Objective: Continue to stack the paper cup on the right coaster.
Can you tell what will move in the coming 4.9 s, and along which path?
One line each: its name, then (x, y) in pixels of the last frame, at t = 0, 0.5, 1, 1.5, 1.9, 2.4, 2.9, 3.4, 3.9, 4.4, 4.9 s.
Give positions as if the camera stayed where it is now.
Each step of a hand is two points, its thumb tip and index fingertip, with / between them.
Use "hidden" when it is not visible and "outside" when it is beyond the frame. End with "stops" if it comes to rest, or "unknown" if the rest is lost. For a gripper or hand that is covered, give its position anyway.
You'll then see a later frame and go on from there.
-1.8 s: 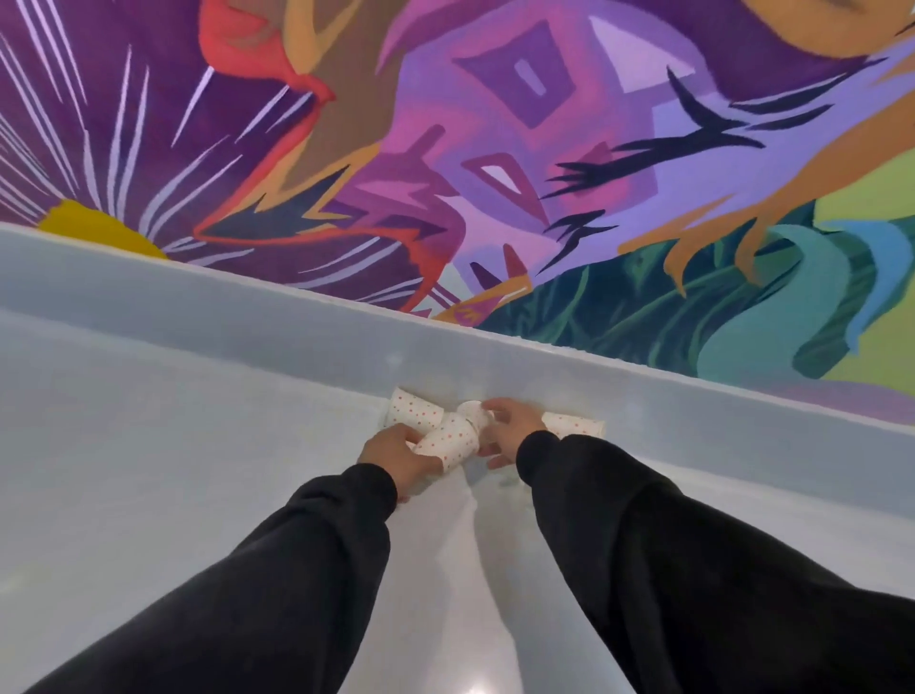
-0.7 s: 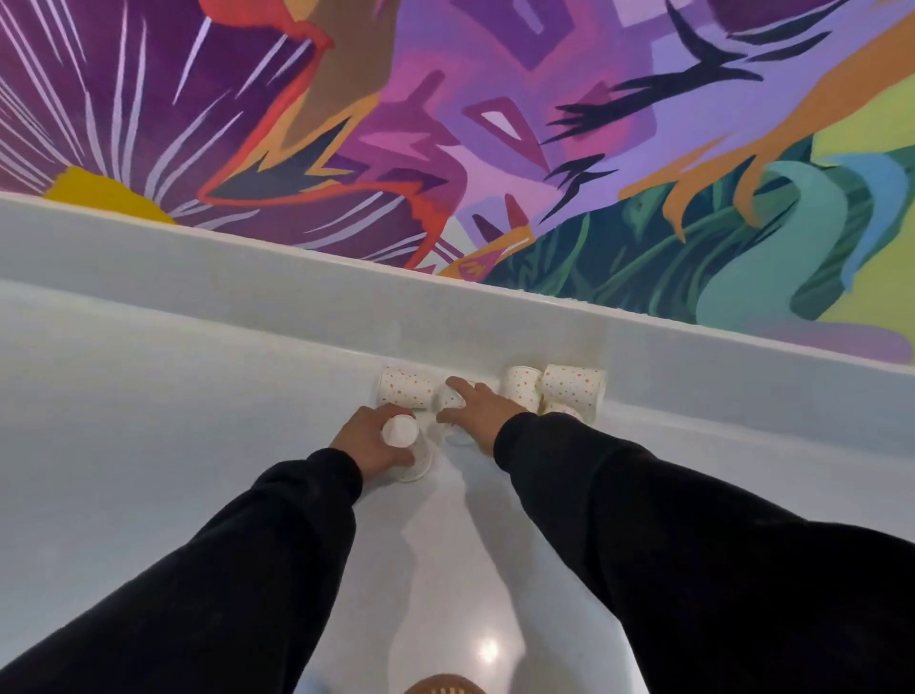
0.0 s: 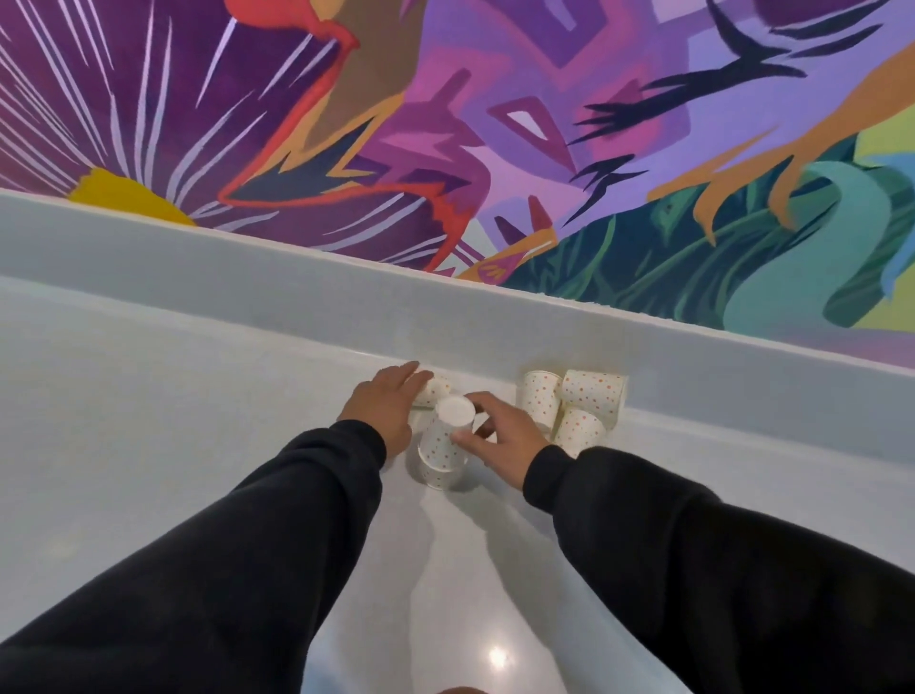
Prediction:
dotted paper cup: (449, 431) (442, 459) (442, 459) (442, 459) (442, 459) hidden hidden hidden hidden hidden hidden
dotted paper cup: (433, 391) (420, 374) (443, 391) (420, 380) (380, 375) (428, 449) (436, 440) (704, 377) outside outside outside
dotted paper cup: (538, 398) (538, 398) (512, 392) (484, 387) (447, 423) hidden hidden hidden hidden hidden hidden
left hand: (398, 423)/(424, 374) (380, 431)/(390, 400) (441, 403)/(414, 386) (429, 403)/(410, 396) (401, 397)/(380, 377) (449, 481)/(426, 425) (456, 483)/(439, 423) (783, 498)/(752, 362) outside outside outside
right hand: (452, 430)/(457, 405) (473, 466)/(465, 416) (530, 444)/(504, 408) (479, 403)/(480, 371) (451, 424)/(459, 390) (433, 496)/(444, 451) (443, 489)/(452, 453) (748, 484)/(724, 425) outside outside outside

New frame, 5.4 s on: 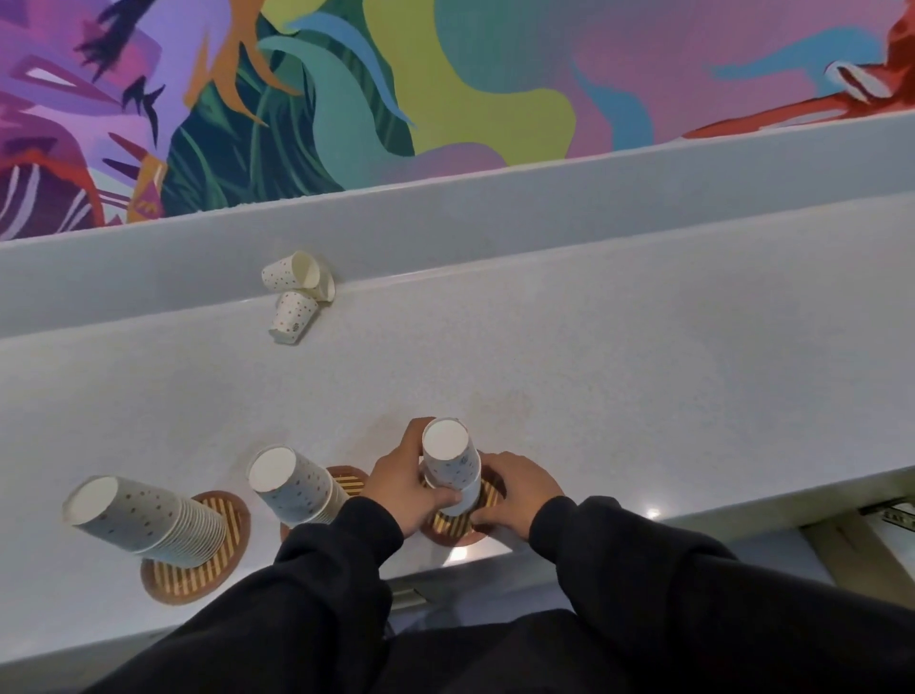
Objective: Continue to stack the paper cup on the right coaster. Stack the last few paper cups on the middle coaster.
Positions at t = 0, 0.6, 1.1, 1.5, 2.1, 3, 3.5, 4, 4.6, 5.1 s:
dotted paper cup: (290, 272) (290, 272) (290, 272) (290, 272) (295, 276) (306, 294) (303, 293) (273, 299) (275, 300) (238, 310)
dotted paper cup: (292, 318) (292, 318) (292, 318) (292, 318) (292, 333) (327, 311) (323, 319) (320, 299) hidden hidden
left hand: (461, 495)/(443, 427) (399, 420)/(415, 360) (205, 222)/(208, 209) (237, 271)/(241, 247) (283, 297)/(285, 278) (300, 311)/(296, 292) (301, 309)/(300, 294) (269, 305)/(272, 293) (271, 294)/(277, 295) (233, 307)/(237, 308)
right hand: (464, 513)/(467, 463) (501, 405)/(482, 381) (337, 285)/(327, 258) (311, 307)/(286, 290) (290, 337)/(287, 321) (319, 323)/(322, 294) (321, 328)/(311, 300) (313, 310)/(319, 285) (282, 257)/(294, 246) (300, 278)/(288, 274)

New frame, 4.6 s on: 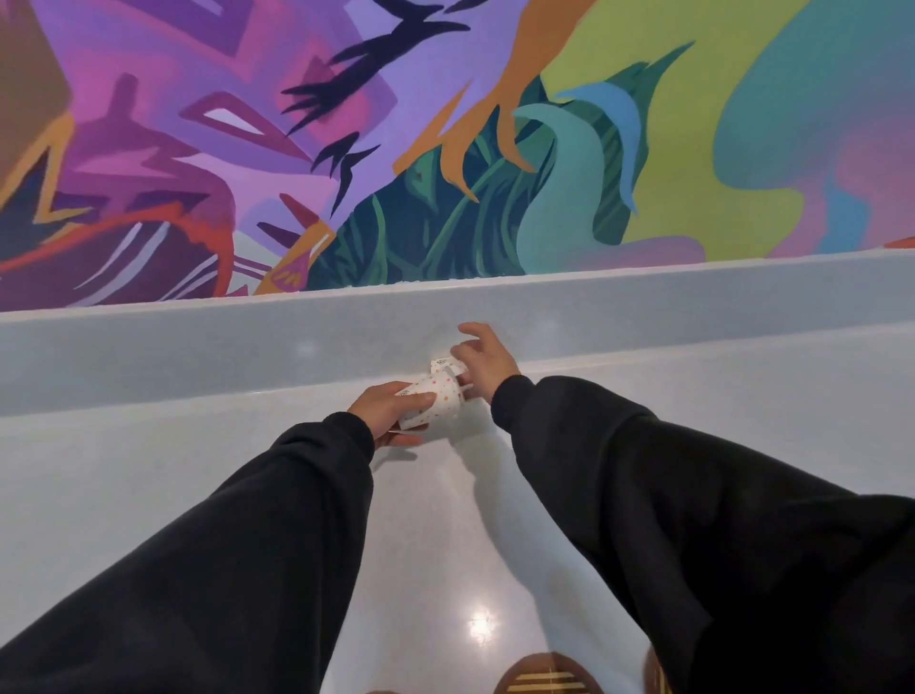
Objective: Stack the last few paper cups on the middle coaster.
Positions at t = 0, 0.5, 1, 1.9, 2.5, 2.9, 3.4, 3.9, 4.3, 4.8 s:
dotted paper cup: (429, 402) (378, 410) (424, 381) (773, 461) (851, 671) outside outside outside outside outside
left hand: (435, 400)/(429, 394) (383, 411)/(374, 405) (429, 387)/(422, 371) (844, 496)/(771, 428) outside/(885, 633) outside/(831, 673) outside/(854, 684) outside outside outside
right hand: (452, 354)/(456, 335) (462, 376)/(449, 371) (461, 361)/(457, 351) (817, 538)/(784, 475) outside/(823, 645) outside/(762, 657) outside/(766, 653) outside outside outside

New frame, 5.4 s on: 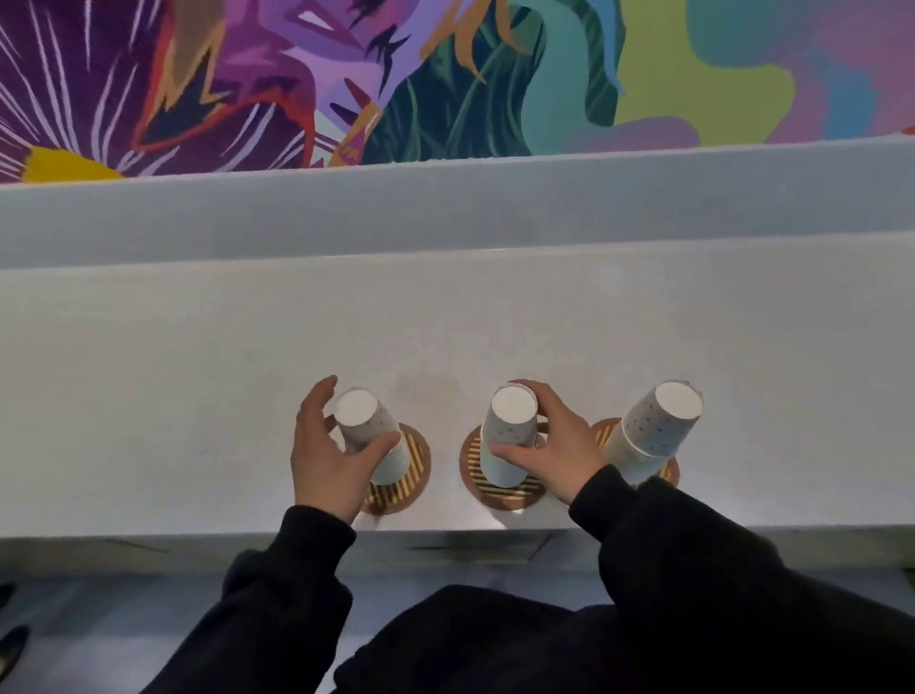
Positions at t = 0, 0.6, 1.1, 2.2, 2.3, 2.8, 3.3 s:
left hand: (396, 436)/(338, 382) (407, 484)/(366, 443) (405, 481)/(366, 447) (412, 506)/(378, 483) (463, 524)/(455, 508) (639, 487)/(617, 422) (630, 476)/(622, 426)
right hand: (492, 449)/(509, 389) (493, 489)/(515, 432) (496, 485)/(516, 432) (542, 492)/(550, 452) (568, 506)/(570, 476) (639, 492)/(674, 457) (634, 479)/(651, 448)

